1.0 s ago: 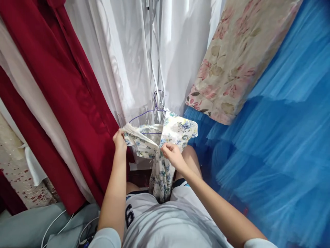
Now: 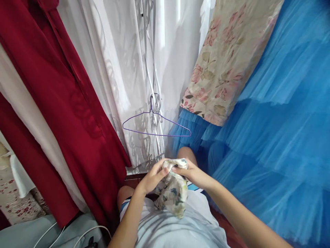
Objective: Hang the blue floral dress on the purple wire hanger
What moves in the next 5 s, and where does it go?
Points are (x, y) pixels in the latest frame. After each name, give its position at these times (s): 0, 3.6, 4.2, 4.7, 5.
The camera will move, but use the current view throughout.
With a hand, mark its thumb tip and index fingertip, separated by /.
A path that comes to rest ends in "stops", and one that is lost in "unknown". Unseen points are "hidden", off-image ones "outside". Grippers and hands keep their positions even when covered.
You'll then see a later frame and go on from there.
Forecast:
blue floral dress: (173, 187) hidden hidden (159, 158) (163, 155)
purple wire hanger: (155, 123) hidden hidden (162, 118) (162, 118)

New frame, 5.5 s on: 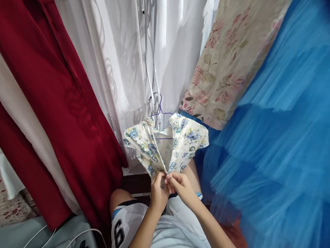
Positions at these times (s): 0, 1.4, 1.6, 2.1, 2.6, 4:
blue floral dress: (165, 153) (164, 159) (161, 157) (170, 162) (174, 185) (160, 166)
left hand: (168, 180)/(170, 178) (166, 127)/(167, 129) (151, 114)/(153, 115) (142, 151)/(143, 153) (182, 158)/(185, 161) (144, 124)/(143, 121)
right hand: (167, 176)/(168, 185) (168, 128)/(166, 135) (165, 133)/(165, 140) (178, 159)/(180, 167) (176, 178)/(174, 174) (181, 136)/(179, 131)

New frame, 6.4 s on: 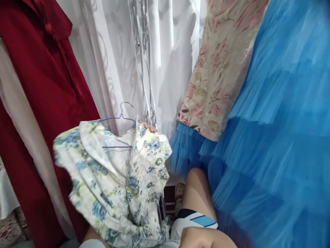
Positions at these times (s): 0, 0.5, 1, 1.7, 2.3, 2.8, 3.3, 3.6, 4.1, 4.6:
blue floral dress: hidden hidden (143, 175) (151, 166) (146, 167) (146, 178) (155, 175) (159, 190) (177, 190) (159, 173)

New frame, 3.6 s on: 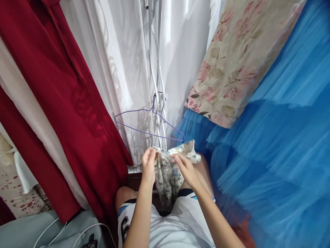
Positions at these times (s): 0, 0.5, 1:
blue floral dress: (168, 174) (187, 175) (168, 158)
left hand: (155, 150)/(157, 151) (176, 172)/(174, 175) (153, 150)/(153, 153)
right hand: (175, 157)/(172, 161) (190, 143)/(190, 146) (168, 117)/(172, 122)

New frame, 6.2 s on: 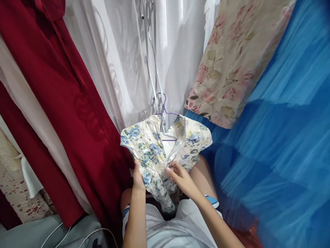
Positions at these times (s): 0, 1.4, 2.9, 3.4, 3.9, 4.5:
blue floral dress: (162, 157) (163, 155) (188, 157) (186, 185) (187, 188) (165, 167)
right hand: (168, 168)/(168, 169) (170, 119)/(168, 122) (196, 170)/(197, 179) (185, 179)/(185, 167) (186, 170)/(182, 169) (183, 135)/(182, 134)

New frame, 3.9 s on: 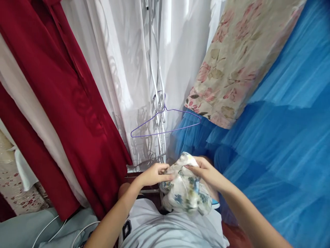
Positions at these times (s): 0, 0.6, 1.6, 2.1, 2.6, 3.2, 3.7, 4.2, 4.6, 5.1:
blue floral dress: (185, 186) (163, 165) (168, 155) (168, 155) (168, 156) (163, 184) (159, 170) (156, 160) (153, 158) (154, 153)
purple wire hanger: (166, 120) (166, 120) (166, 120) (166, 120) (167, 112) (155, 128) (156, 124) (156, 121) stops
left hand: (174, 177)/(173, 174) (126, 143)/(128, 143) (140, 121)/(140, 120) (147, 123)/(149, 115) (159, 113)/(155, 116) (161, 124)/(154, 130) unknown
right hand: (184, 169)/(181, 168) (183, 134)/(182, 133) unknown

